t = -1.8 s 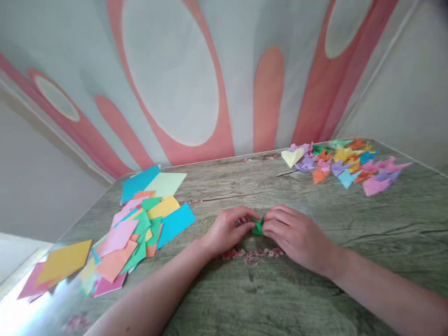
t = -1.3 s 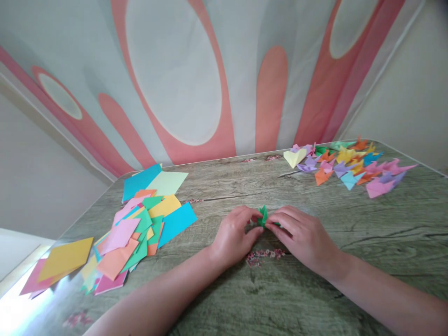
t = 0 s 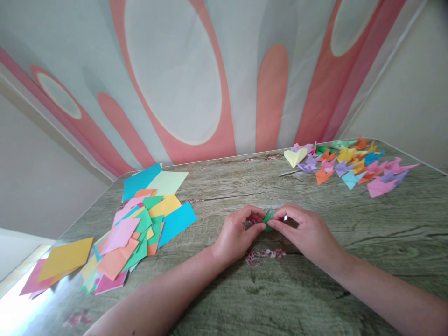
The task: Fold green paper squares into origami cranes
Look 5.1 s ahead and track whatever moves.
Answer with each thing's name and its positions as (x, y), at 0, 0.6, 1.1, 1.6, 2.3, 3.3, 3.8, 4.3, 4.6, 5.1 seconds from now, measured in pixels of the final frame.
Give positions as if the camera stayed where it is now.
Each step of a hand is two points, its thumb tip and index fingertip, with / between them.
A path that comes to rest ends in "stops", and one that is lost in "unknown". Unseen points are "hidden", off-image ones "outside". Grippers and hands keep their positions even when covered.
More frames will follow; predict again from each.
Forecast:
small folded green origami paper: (267, 220) (266, 228) (266, 230) (261, 222) (263, 223) (262, 229) (262, 229) (259, 231) (258, 232) (263, 222)
left hand: (265, 227)/(266, 219) (267, 222)/(263, 224) (265, 224)/(264, 228) (259, 221)/(261, 209) (261, 227)/(263, 221) (258, 226)/(261, 226) (259, 225)/(261, 230) (252, 219)/(257, 226) (252, 219)/(259, 224) (260, 225)/(264, 223)
right hand: (271, 221)/(276, 225) (269, 223)/(271, 229) (268, 225)/(271, 230) (270, 225)/(271, 227) (269, 226)/(267, 224) (268, 226)/(265, 227) (268, 228)/(266, 232) (268, 232)/(267, 230) (267, 233)/(268, 236) (269, 227)/(265, 230)

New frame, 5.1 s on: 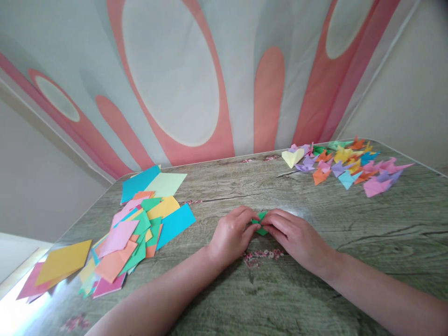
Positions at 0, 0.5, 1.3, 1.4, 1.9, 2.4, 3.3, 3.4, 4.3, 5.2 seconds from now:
right hand: (267, 228)/(263, 230) (264, 232)/(261, 232) (270, 218)/(270, 210) (270, 219)/(270, 212) (269, 223)/(267, 225) (269, 220)/(270, 214) (266, 223)/(267, 226) (266, 224)/(267, 227) (265, 225)/(266, 230) (264, 221)/(266, 217)

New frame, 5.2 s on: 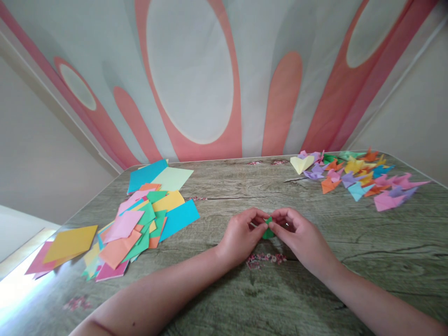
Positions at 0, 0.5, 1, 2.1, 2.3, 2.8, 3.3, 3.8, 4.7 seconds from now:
left hand: (266, 227)/(271, 222) (271, 232)/(266, 235) (273, 235)/(268, 235) (268, 222)/(265, 221) (271, 222)/(266, 223) (268, 226)/(268, 217) (267, 226)/(267, 233) (268, 227)/(267, 232) (269, 225)/(268, 240)
right hand: (270, 223)/(271, 220) (273, 219)/(271, 219) (274, 218)/(272, 223) (270, 224)/(269, 225) (270, 226)/(269, 227) (270, 224)/(269, 224) (273, 223)/(272, 227) (279, 216)/(277, 224) (274, 219)/(273, 223)

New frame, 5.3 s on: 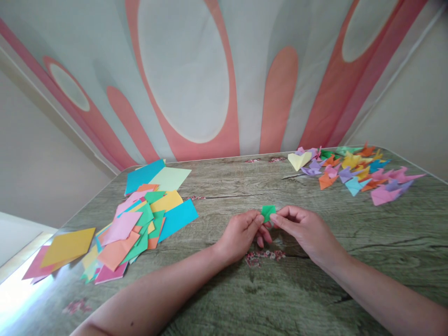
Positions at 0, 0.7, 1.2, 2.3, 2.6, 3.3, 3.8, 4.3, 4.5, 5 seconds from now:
small folded green origami paper: (268, 213) (275, 219) (272, 218) (275, 212) (266, 220) (263, 214) (264, 216) stops
left hand: (265, 217)/(268, 231) (276, 231)/(277, 245) (275, 228)/(278, 240) (269, 226)/(273, 228) (267, 221)/(262, 222) (265, 215)/(255, 212) (263, 223)/(257, 212) (264, 222)/(259, 214) (263, 220)/(261, 218) (261, 220)/(262, 219)
right hand: (271, 217)/(273, 225) (271, 216)/(274, 231) (276, 209)/(265, 217) (272, 216)/(272, 225) (266, 226)/(271, 235) (272, 224)/(273, 228) (268, 227)/(264, 229) (268, 228)/(263, 232) (271, 226)/(260, 221) (275, 222)/(268, 219)

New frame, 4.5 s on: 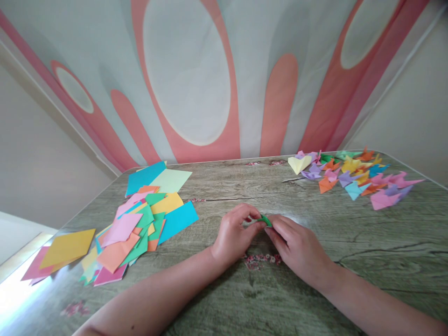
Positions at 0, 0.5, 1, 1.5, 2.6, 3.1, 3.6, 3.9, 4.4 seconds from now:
left hand: (263, 224)/(261, 221) (261, 223)/(262, 222) (263, 228)/(270, 229) (279, 239)/(271, 228) (269, 236)/(268, 240) (263, 223)/(262, 228) (273, 228)/(266, 224) (268, 221)/(259, 216) (269, 223)/(259, 214)
right hand: (271, 229)/(260, 224) (275, 225)/(268, 222) (273, 227)/(269, 221) (272, 225)/(274, 230) (270, 221)/(271, 227) (272, 221)/(272, 226) (270, 220)/(270, 224) (270, 222)/(274, 224) (271, 223)/(273, 218)

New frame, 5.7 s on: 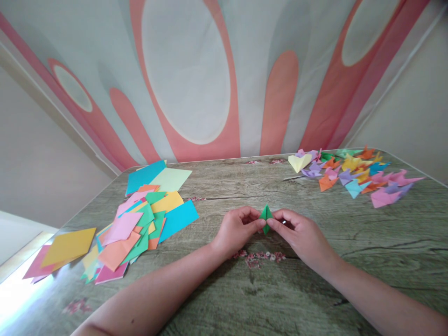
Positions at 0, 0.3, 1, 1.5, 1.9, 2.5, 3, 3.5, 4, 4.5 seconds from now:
left hand: (268, 223)/(265, 221) (267, 224)/(263, 228) (265, 219)/(263, 215) (271, 223)/(269, 222) (271, 227)/(267, 224) (271, 225)/(266, 223) (267, 222)/(264, 223) (267, 222)/(264, 223) (265, 225)/(263, 231) (267, 225)/(258, 220)
right hand: (270, 221)/(270, 228) (269, 223)/(268, 227) (273, 221)/(279, 227) (271, 221)/(271, 221) (272, 221)/(273, 219) (272, 224)/(270, 220) (274, 226)/(267, 229) (271, 223)/(271, 228) (270, 226)/(271, 231) (273, 219)/(272, 223)

